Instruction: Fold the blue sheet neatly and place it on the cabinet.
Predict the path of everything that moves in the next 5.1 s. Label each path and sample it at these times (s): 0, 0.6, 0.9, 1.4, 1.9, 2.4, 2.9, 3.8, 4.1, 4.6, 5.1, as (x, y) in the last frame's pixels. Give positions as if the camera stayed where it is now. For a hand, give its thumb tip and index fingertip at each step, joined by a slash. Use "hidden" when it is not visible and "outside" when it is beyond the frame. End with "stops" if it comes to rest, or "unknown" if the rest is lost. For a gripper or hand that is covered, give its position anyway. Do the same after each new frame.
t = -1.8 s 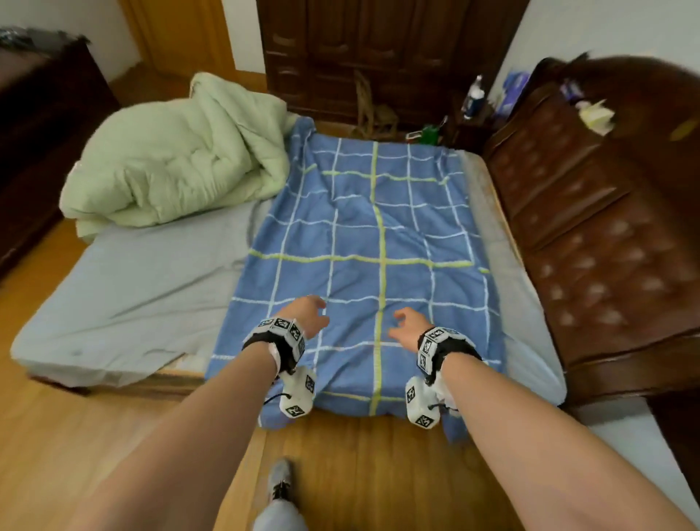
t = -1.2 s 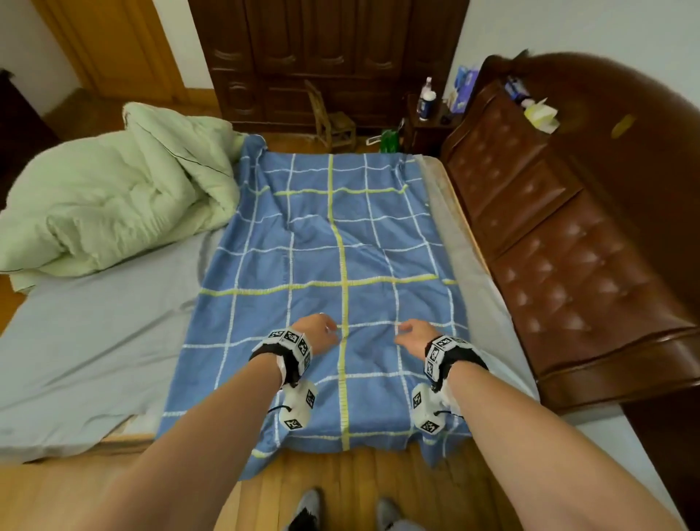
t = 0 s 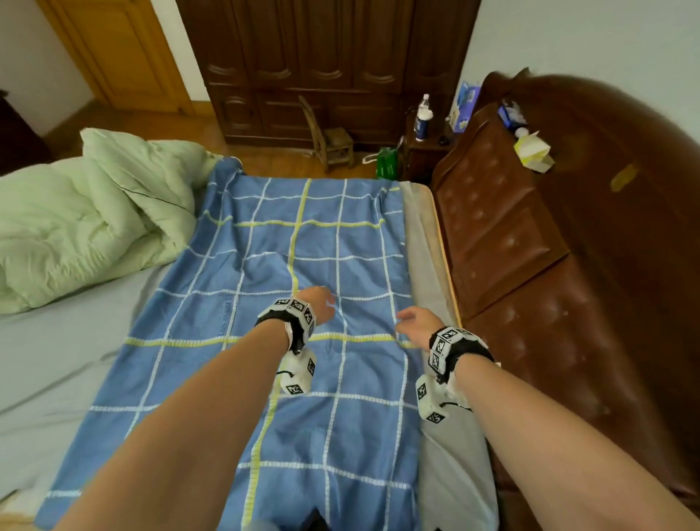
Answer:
blue checked sheet: (273, 323) (273, 323) (273, 323) (273, 323) (273, 323) (303, 259) (306, 251) (282, 293) stops
left hand: (332, 307)/(330, 300) (367, 221)/(362, 220) (342, 206)/(342, 201) (342, 259)/(346, 246) (349, 244)/(352, 235) (360, 250)/(361, 233) (374, 244)/(373, 222) (366, 252)/(361, 231) (326, 238)/(318, 228) (292, 251)/(290, 245) (375, 264)/(375, 259)
right hand: (395, 327)/(398, 318) (423, 253)/(424, 249) (382, 226)/(385, 225) (357, 259)/(362, 243) (373, 269)/(362, 257) (382, 211)/(388, 219) (406, 207)/(404, 206) (385, 241)/(399, 236) (353, 249)/(358, 242) (322, 265)/(330, 259) (393, 281)/(401, 276)

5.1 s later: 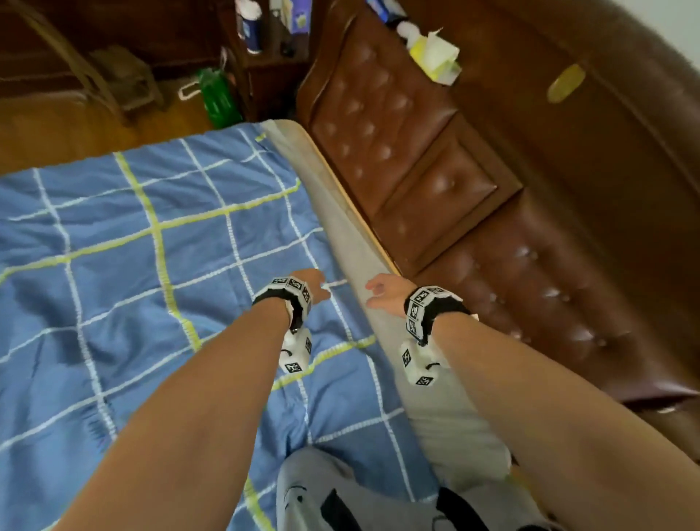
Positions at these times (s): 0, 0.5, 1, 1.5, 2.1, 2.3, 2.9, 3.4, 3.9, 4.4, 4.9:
blue checked sheet: (164, 317) (164, 317) (164, 317) (164, 317) (164, 317) outside outside outside outside (355, 467) (378, 462)
left hand: (329, 291)/(320, 278) (454, 401)/(437, 374) outside outside outside outside outside outside outside outside outside/(469, 518)
right hand: (366, 306)/(367, 290) (491, 412)/(484, 392) outside outside outside outside outside outside outside outside outside

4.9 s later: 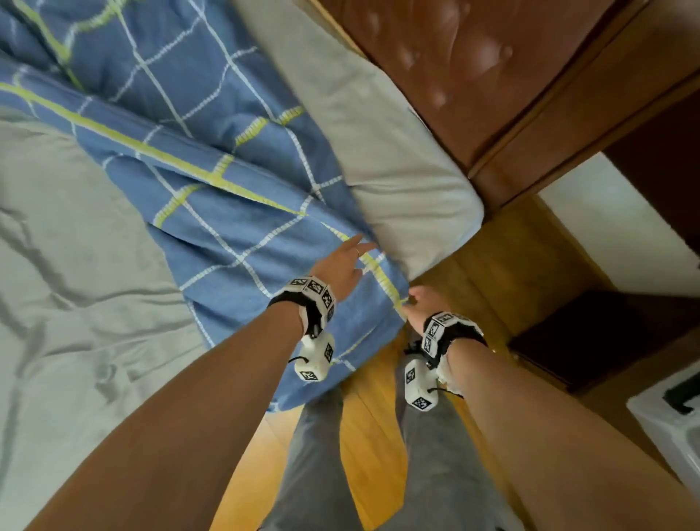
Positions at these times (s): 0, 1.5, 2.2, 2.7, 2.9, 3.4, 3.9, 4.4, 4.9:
blue checked sheet: (219, 186) hidden hidden hidden hidden outside stops
left hand: (355, 271)/(371, 245) outside outside outside outside outside outside outside outside
right hand: (402, 305)/(403, 300) outside outside outside outside outside outside outside outside

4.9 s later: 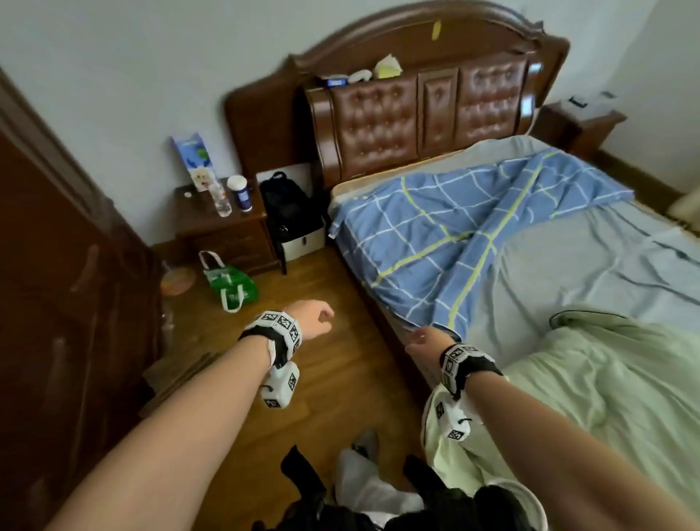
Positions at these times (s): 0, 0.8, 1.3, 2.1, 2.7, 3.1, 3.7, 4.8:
blue checked sheet: (465, 224) (465, 224) (423, 247) (458, 207) (457, 204) (456, 211) (458, 226) (446, 229)
left hand: (332, 325)/(333, 315) (411, 222)/(416, 227) (415, 283)/(422, 278) (418, 211)/(412, 216) (344, 168)/(346, 171) (355, 181)/(355, 182) (391, 183)/(392, 183) (373, 193)/(367, 195)
right hand: (405, 350)/(411, 343) (437, 253)/(449, 261) (439, 304)/(457, 309) (410, 234)/(415, 232) (331, 182)/(339, 186) (359, 199)/(368, 202) (401, 179)/(405, 185) (396, 205)/(407, 210)

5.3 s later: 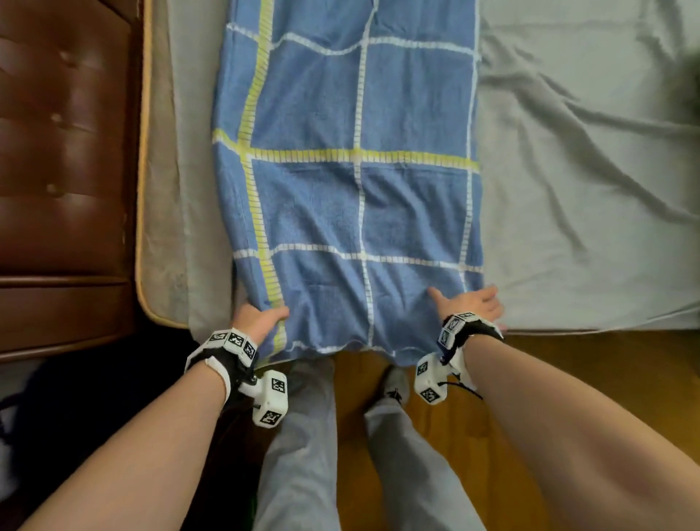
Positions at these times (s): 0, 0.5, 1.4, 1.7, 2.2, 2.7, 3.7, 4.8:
blue checked sheet: (355, 159) (369, 192) (379, 266) (578, 403) outside outside (425, 96) (419, 167)
left hand: (290, 314)/(270, 312) (300, 363)/(290, 359) (231, 457)/(230, 445) outside outside (293, 234)/(309, 234) (355, 229)/(312, 242) (344, 277)/(305, 289)
right hand: (431, 289)/(497, 292) (444, 359)/(457, 360) (508, 459)/(519, 454) outside outside outside (414, 234)/(432, 191) (497, 279)/(535, 297)

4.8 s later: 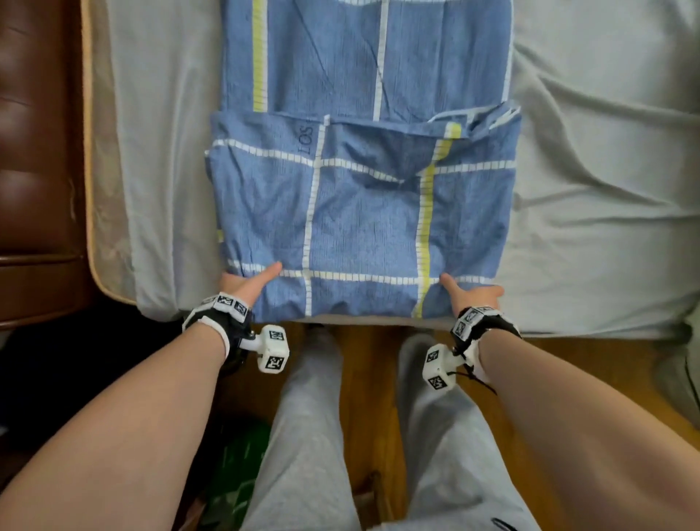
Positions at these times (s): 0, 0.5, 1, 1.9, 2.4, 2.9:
blue checked sheet: (370, 153) (345, 138) (376, 309) outside (376, 111) (371, 138)
left hand: (283, 269)/(250, 276) (230, 298)/(214, 291) (234, 499)/(229, 475) (198, 161)/(151, 145) (294, 226)/(230, 226) (250, 259)/(222, 285)
right hand: (446, 278)/(485, 297) (438, 324)/(451, 324) (486, 515)/(490, 502) (483, 219)/(538, 200) (443, 257)/(506, 261) (446, 269)/(463, 307)

